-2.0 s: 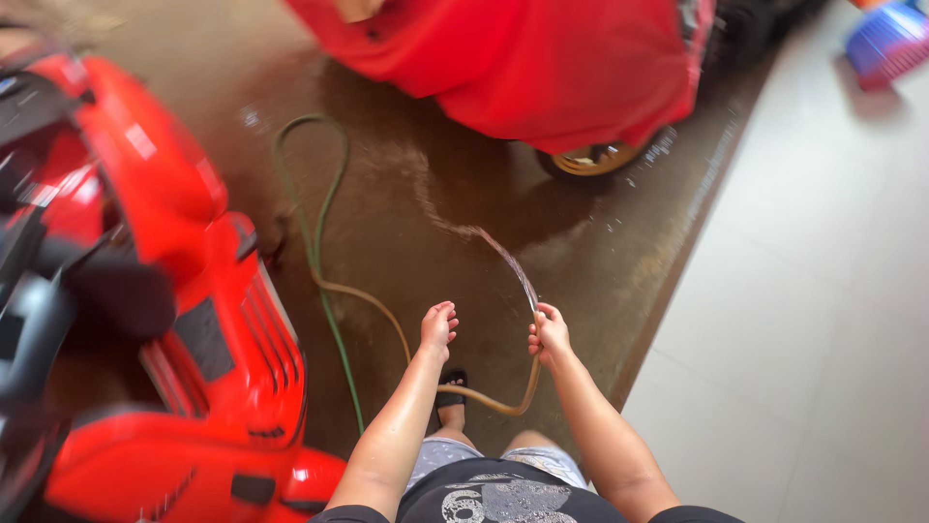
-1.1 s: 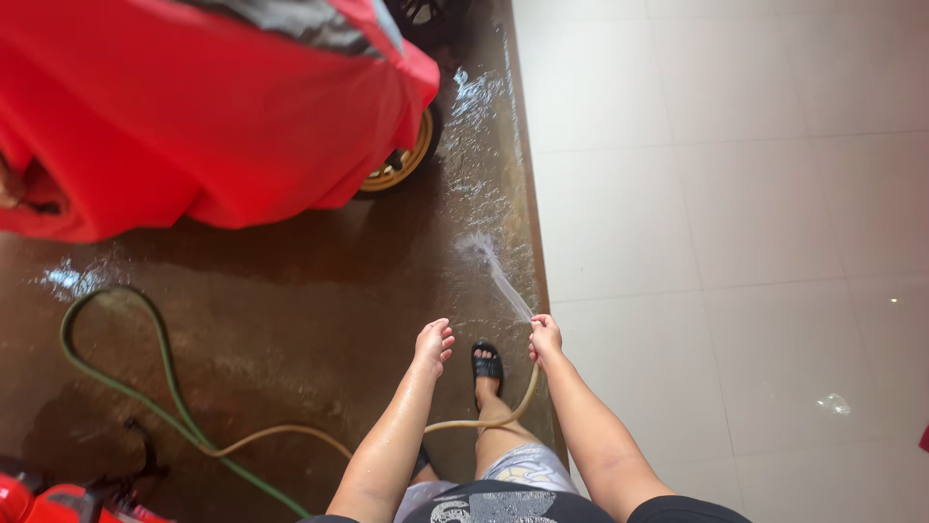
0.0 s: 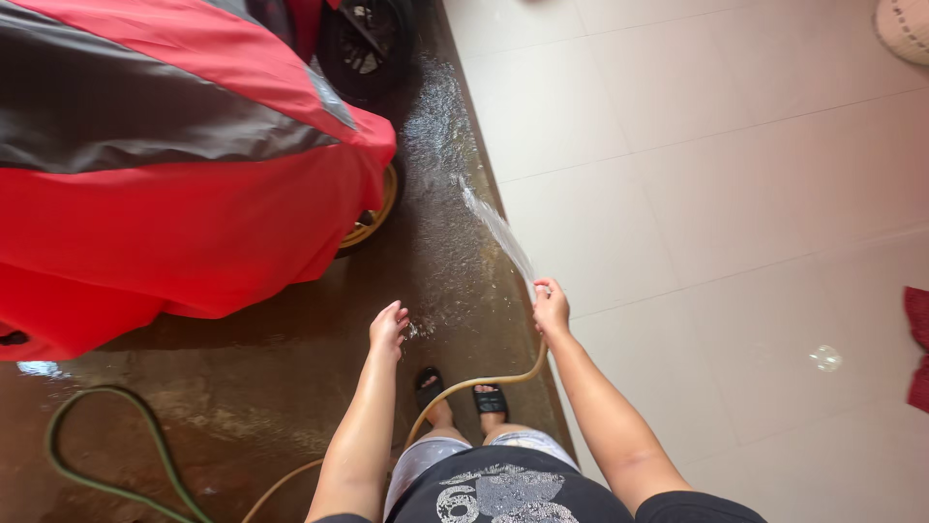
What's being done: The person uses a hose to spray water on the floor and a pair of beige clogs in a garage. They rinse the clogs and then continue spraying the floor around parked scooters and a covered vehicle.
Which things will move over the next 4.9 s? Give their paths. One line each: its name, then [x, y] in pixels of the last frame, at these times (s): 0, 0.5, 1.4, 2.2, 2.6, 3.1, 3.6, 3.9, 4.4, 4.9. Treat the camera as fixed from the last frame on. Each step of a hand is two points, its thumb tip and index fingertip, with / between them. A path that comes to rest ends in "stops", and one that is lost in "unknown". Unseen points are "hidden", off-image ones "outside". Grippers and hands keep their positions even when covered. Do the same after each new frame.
green and tan garden hose: [450, 389] [426, 377] [474, 308] [480, 295] [476, 295] [483, 344] [369, 369] [472, 339] [465, 317] [440, 393]
left hand: [396, 306]/[399, 304] [360, 305]/[365, 300] [433, 266]/[436, 263] [429, 271]/[432, 268] [427, 274]/[430, 271] [448, 264]/[451, 263] [453, 259]/[452, 259] [404, 283]/[406, 285] [403, 296]/[405, 296] [381, 320]/[385, 318]
right hand: [540, 289]/[534, 286] [526, 261]/[520, 260] [558, 205]/[551, 205] [548, 181]/[542, 183] [546, 181]/[540, 184] [538, 246]/[537, 239] [512, 294]/[510, 295] [561, 237]/[557, 239] [563, 203]/[557, 204] [504, 285]/[503, 287]

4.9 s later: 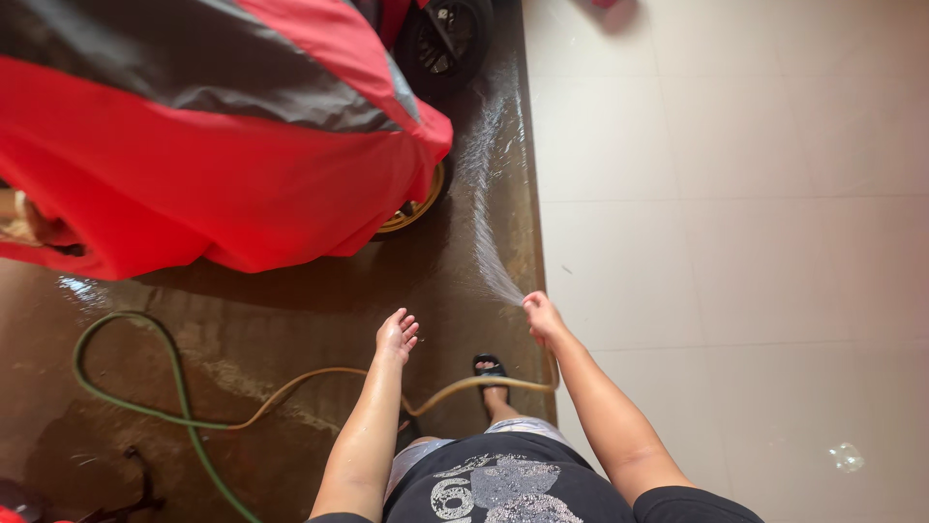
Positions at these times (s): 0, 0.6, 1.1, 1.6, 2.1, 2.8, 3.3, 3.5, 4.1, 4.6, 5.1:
green and tan garden hose: [443, 392] [340, 407] [381, 420] [456, 483] [399, 490] outside outside outside outside outside outside
left hand: [401, 307]/[405, 307] [285, 388]/[292, 384] [331, 390]/[339, 388] [405, 431]/[412, 426] [450, 506]/[454, 497] outside outside outside outside outside outside
right hand: [528, 301]/[526, 302] [413, 351]/[412, 351] [504, 426]/[503, 440] [576, 458]/[573, 457] [611, 467]/[606, 467] [503, 495]/[501, 486] outside outside outside outside outside

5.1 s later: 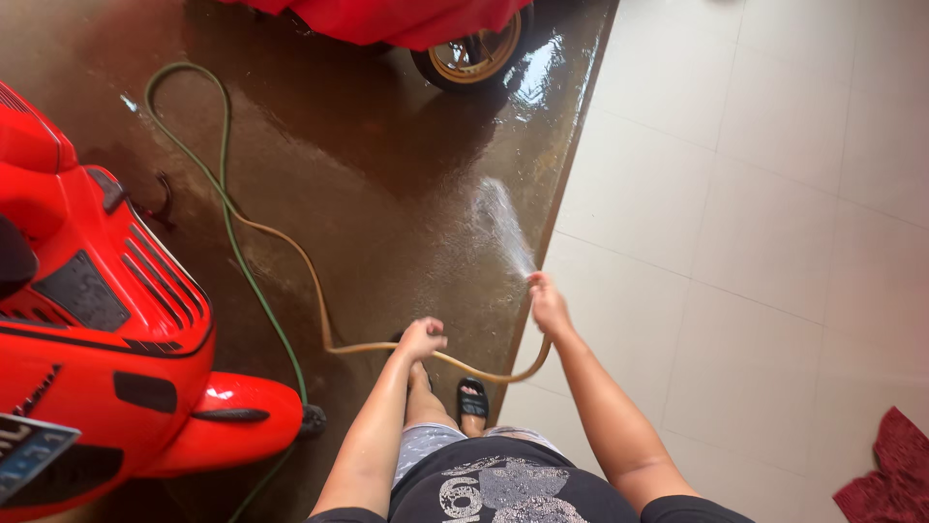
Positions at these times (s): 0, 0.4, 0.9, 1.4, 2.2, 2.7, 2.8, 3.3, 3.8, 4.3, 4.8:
green and tan garden hose: [348, 349] [278, 218] [274, 209] [271, 184] [264, 172] [251, 181] [237, 180] [217, 169] [261, 194] [319, 210] [327, 203]
left hand: [447, 342]/[441, 327] [356, 216]/[364, 216] [320, 232]/[328, 232] [313, 203]/[320, 204] [272, 225]/[280, 225] [225, 227]/[235, 227] [224, 223]/[233, 223] [241, 208]/[250, 208] [263, 210]/[271, 212] [385, 226]/[389, 229] [375, 240]/[380, 243]
right hand: [536, 287]/[531, 280] [416, 267]/[410, 259] [468, 197]/[467, 194] [449, 138]/[445, 135] [365, 120]/[359, 118] [325, 143]/[320, 139] [335, 123]/[334, 120] [302, 128]/[300, 123] [418, 179]/[420, 174] [501, 227]/[500, 223] [483, 215]/[483, 212]

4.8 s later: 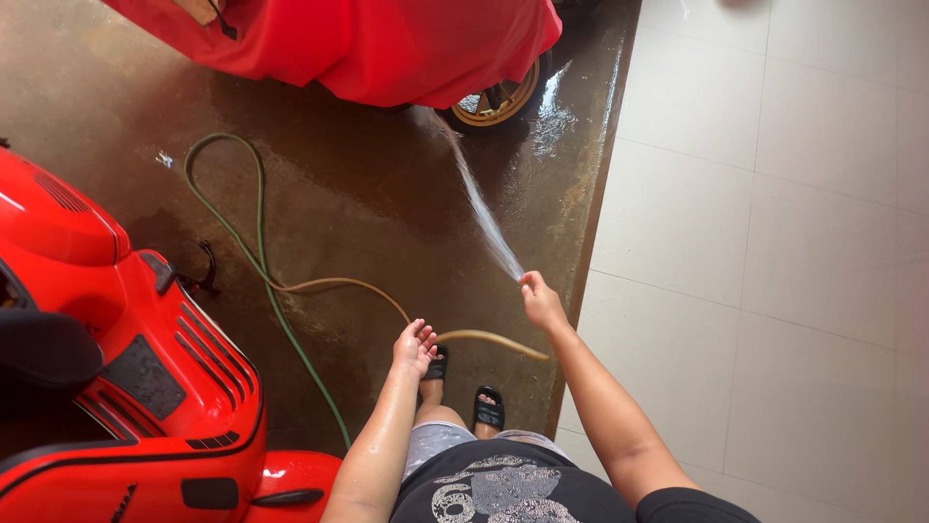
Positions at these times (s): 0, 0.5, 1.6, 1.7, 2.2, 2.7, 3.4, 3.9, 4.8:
green and tan garden hose: [370, 286] [354, 268] [558, 232] [565, 224] [576, 208] [564, 226] [575, 185] [573, 211] [573, 208]
left hand: [418, 316]/[423, 317] [413, 256]/[418, 259] [536, 194]/[539, 199] [536, 193]/[538, 198] [533, 187]/[536, 192] stops
right hand: [526, 286]/[525, 281] [564, 262]/[564, 258] [680, 184]/[676, 181] [688, 179]/[683, 177] [706, 158]/[701, 155] [687, 169]/[681, 168] [695, 116]/[689, 114] [717, 157]/[711, 155] [692, 149]/[687, 148]

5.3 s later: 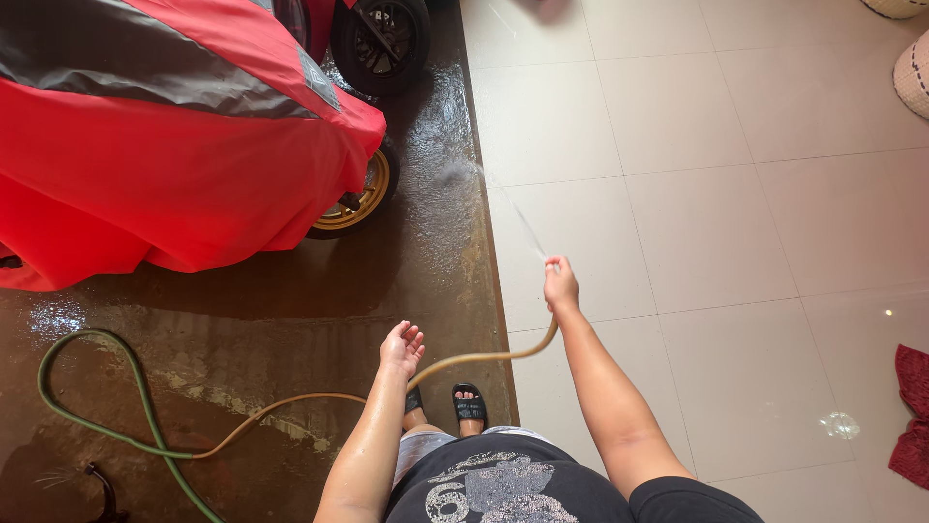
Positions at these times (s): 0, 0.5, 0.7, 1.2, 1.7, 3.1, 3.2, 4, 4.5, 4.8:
green and tan garden hose: [443, 363] [442, 339] [443, 339] [437, 392] [292, 414] [133, 480] [118, 478] [72, 437] outside outside
left hand: [404, 320]/[409, 321] [402, 322]/[407, 323] [403, 321]/[409, 323] [402, 323]/[407, 326] [354, 313]/[369, 320] [163, 489]/[179, 474] [154, 481]/[169, 467] [53, 424]/[71, 414] outside outside
right hand: [551, 266]/[546, 265] [558, 237]/[553, 235] [556, 238]/[551, 236] [509, 299]/[505, 291] [426, 393]/[425, 382] [201, 393]/[200, 389] [177, 385]/[176, 382] outside outside outside

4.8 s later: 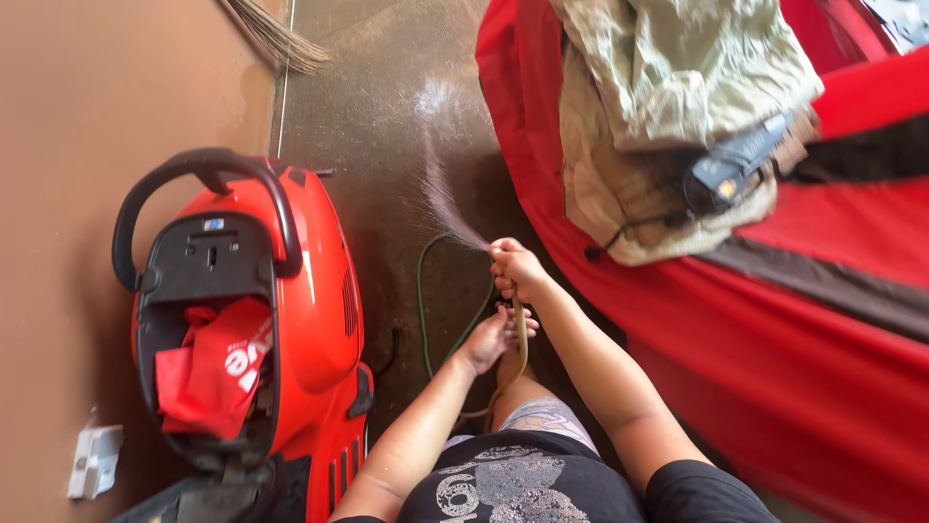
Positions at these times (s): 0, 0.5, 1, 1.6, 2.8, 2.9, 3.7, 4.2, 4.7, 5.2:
green and tan garden hose: [523, 349] [524, 237] [502, 182] [421, 29] outside outside outside outside outside outside
left hand: [505, 308]/[524, 313] [516, 188]/[527, 204] [494, 129]/[502, 140] outside outside outside outside outside outside outside
right hand: [495, 249]/[495, 248] [503, 124]/[496, 126] [485, 91]/[480, 85] outside outside outside outside outside outside outside

